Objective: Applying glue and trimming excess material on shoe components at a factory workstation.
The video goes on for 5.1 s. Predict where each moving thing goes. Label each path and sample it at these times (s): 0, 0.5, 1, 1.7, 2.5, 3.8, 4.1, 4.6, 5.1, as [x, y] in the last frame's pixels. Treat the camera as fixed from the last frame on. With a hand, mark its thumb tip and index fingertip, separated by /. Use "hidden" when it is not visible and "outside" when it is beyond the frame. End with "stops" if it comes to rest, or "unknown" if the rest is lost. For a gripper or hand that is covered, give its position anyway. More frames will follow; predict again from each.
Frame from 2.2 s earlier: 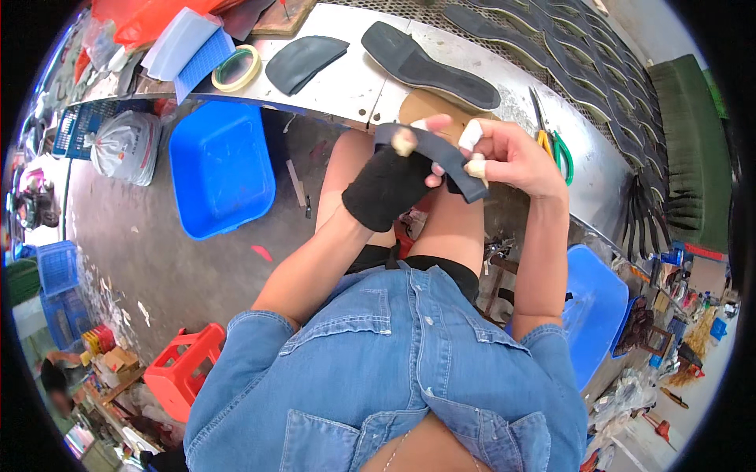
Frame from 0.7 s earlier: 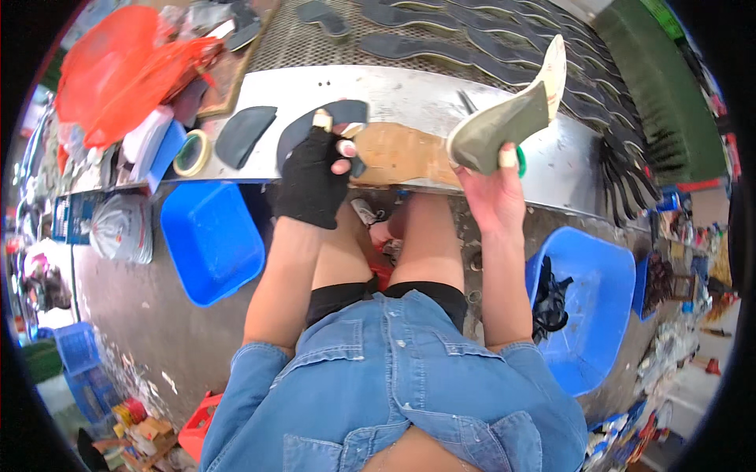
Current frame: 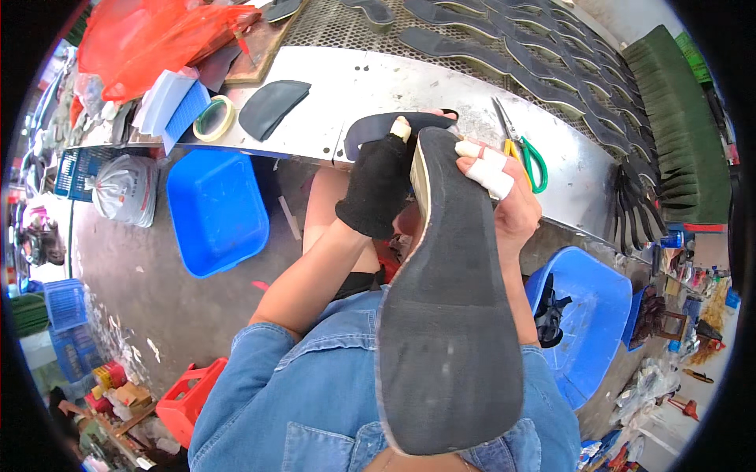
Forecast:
black wedge shoe sole: [452, 289] [455, 291] [472, 279] [483, 239] [467, 247] [425, 245] [485, 245] [426, 259] [445, 232]
black leather strip: [408, 120] [406, 124] [409, 121] [427, 113] [443, 151] [412, 153] [395, 138] [404, 156] [406, 150]
left hand: [397, 117]/[440, 117] [398, 124]/[444, 126] [409, 124]/[442, 128] [397, 122]/[396, 107] [447, 175]/[458, 143] [388, 148]/[403, 131] [356, 135]/[370, 124] [383, 163]/[393, 148] [396, 162]/[397, 141]
right hand: [451, 185]/[465, 160] [452, 190]/[463, 162] [459, 184]/[467, 160] [481, 168]/[493, 137] [479, 167]/[492, 138] [465, 167]/[476, 142] [468, 166]/[481, 140] [462, 171]/[473, 146] [458, 170]/[468, 140]

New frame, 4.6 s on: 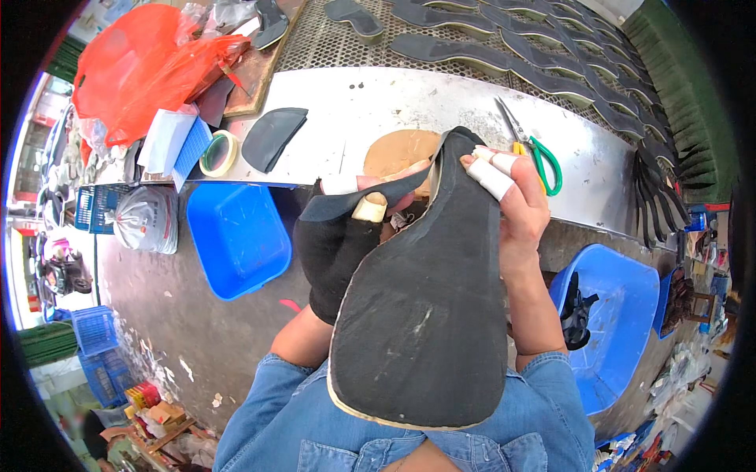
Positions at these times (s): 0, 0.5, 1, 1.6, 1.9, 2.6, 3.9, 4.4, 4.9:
black wedge shoe sole: [431, 289] [450, 259] [441, 261] [406, 285] [429, 238] [449, 105] [383, 282] [444, 264] [447, 221]
black leather strip: [396, 189] [395, 184] [401, 204] [403, 205] [420, 184] [387, 108] [507, 142] [490, 153] [487, 162]
left hand: [374, 199]/[384, 180] [385, 200]/[385, 175] [375, 236]/[365, 208] [392, 240]/[387, 197] [388, 247]/[383, 186] [358, 157]/[347, 104] [428, 212]/[434, 189] [441, 195]/[454, 167] [425, 164]/[435, 137]
right hand: [464, 191]/[472, 165] [460, 190]/[466, 157] [458, 194]/[467, 159] [466, 194]/[468, 162] [461, 192]/[456, 158] [444, 209]/[445, 166] [520, 148]/[521, 141] [493, 177]/[497, 158] [514, 204]/[516, 182]

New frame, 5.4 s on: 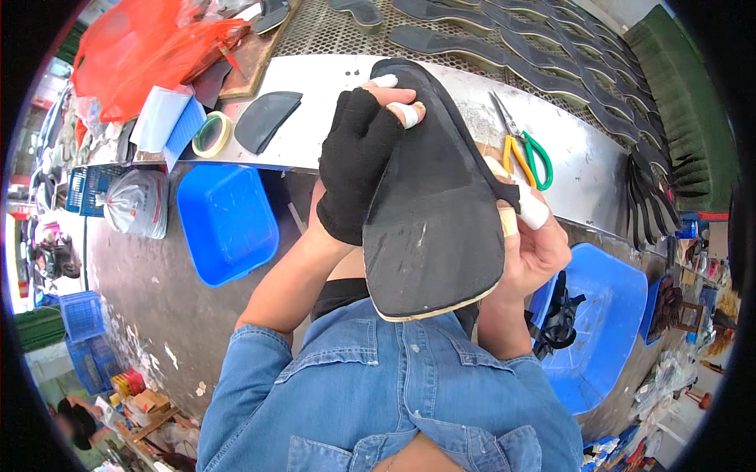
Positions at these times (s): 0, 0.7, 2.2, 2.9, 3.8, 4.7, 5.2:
black wedge shoe sole: [432, 195] [384, 200] [415, 149] [399, 137] [393, 149] [390, 147] [402, 152]
black leather strip: [463, 127] [442, 156] [442, 115] [423, 118] [406, 116] [385, 124] [396, 129]
left hand: [409, 140]/[419, 113] [423, 167]/[417, 132] [391, 103]/[429, 115] [355, 84]/[430, 102] [375, 100]/[400, 98] [399, 129]/[404, 140] [408, 119]/[437, 112]
right hand: [490, 208]/[503, 179] [463, 163]/[453, 114] [490, 126]/[489, 100] [435, 170]/[434, 172] [430, 155]/[438, 167] [404, 178]/[422, 165] [411, 145]/[431, 111]

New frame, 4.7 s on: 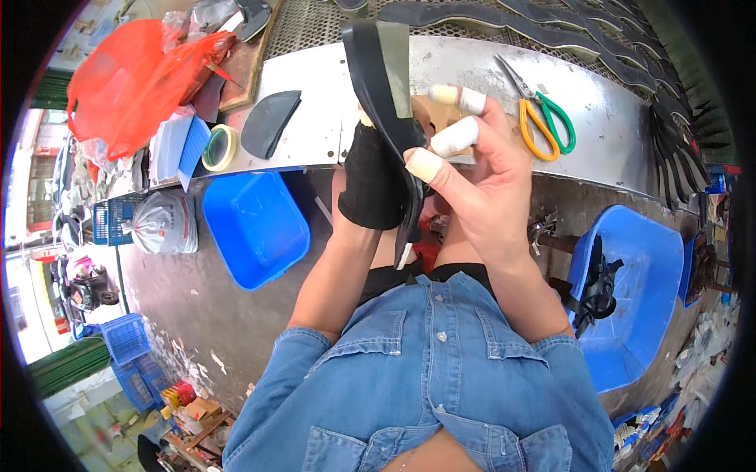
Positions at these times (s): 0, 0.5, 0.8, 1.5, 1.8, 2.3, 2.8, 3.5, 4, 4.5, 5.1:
black wedge shoe sole: [396, 130] [409, 133] [409, 132] [406, 113] [451, 145] [466, 145] [473, 144] [483, 141] [472, 117] [446, 104] [436, 109]
black leather strip: [384, 106] [398, 110] [396, 109] [395, 90] [467, 102] [469, 89] [457, 110] [468, 94] [468, 72] [458, 58] [431, 73]
left hand: [401, 110]/[410, 120] [408, 97]/[440, 84] [401, 93]/[435, 75] [387, 77]/[425, 84] [437, 112]/[445, 99] [418, 102]/[433, 87] [452, 146]/[449, 162] [458, 130]/[461, 130] [448, 111]/[447, 82] [426, 101]/[434, 73] [410, 107]/[428, 102]
right hand: [412, 162]/[430, 145] [414, 125]/[433, 85] [394, 155]/[433, 114] [414, 175]/[437, 72] [463, 115]/[485, 42] [469, 115]/[470, 112] [483, 105]/[469, 100] [497, 105]/[486, 106] [483, 97]/[502, 84] [448, 118]/[455, 102] [432, 125]/[436, 115]

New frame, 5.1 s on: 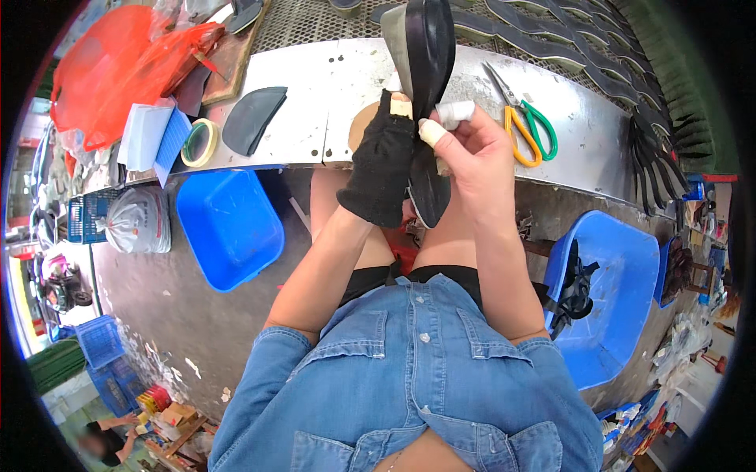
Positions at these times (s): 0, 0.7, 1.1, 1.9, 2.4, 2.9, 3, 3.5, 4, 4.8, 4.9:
black wedge shoe sole: [425, 112] [426, 137] [437, 148] [431, 147] [436, 166] [421, 203] [418, 211] [434, 194] [451, 176] [466, 184] [466, 187]
black leather strip: [423, 77] [399, 88] [414, 96] [451, 114] [465, 108] [474, 152] [470, 159] [470, 125] [471, 101] [474, 125] [473, 128]
left hand: [399, 109]/[416, 105] [396, 117]/[404, 105] [421, 118]/[431, 119] [413, 96]/[411, 115] [446, 130]/[427, 122] [439, 189]/[430, 154] [446, 193]/[435, 155] [454, 172]/[437, 141] [470, 152]/[446, 121] [418, 83]/[424, 72] [409, 80]/[427, 77]
right hand: [422, 128]/[427, 118] [436, 116]/[468, 105] [447, 103]/[452, 114] [451, 152]/[447, 127] [492, 117]/[489, 118] [486, 105]/[449, 124] [475, 125]/[453, 131] [495, 98]/[460, 115] [492, 96]/[474, 99] [484, 122]/[484, 107] [491, 123]/[483, 96]

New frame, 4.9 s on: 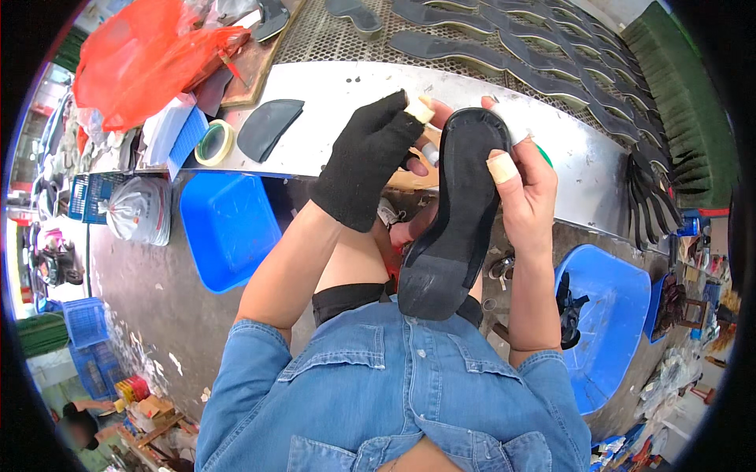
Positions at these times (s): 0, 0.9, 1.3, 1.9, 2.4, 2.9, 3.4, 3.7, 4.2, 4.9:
black wedge shoe sole: [462, 212] [437, 200] [368, 163] [345, 156] [282, 209] [270, 229] [288, 246] [288, 249] [269, 253] [341, 226]
black leather strip: [472, 159] [463, 144] [408, 176] [374, 188] [311, 229] [300, 246] [309, 262] [304, 267] [296, 269] [348, 262]
scissors with yellow and green handles: [534, 147] [534, 147] [534, 147] [534, 147] [516, 139] [428, 254] [419, 282] [416, 274] [424, 281] [517, 159]
left hand: [420, 112]/[436, 109] [435, 139]/[433, 120] [421, 176]/[421, 112] [386, 200]/[405, 141] [341, 248]/[325, 165] [340, 254]/[314, 200] [332, 271]/[332, 233] [318, 281]/[328, 240] [331, 281]/[311, 222] [374, 299]/[400, 237]
right hand: [489, 156]/[485, 131] [469, 155]/[473, 120] [442, 164]/[454, 143] [440, 172]/[424, 166] [528, 165]/[540, 153] [439, 284]/[448, 250] [430, 315]/[440, 282] [427, 304]/[439, 267] [426, 311]/[439, 274] [517, 185]/[533, 177]

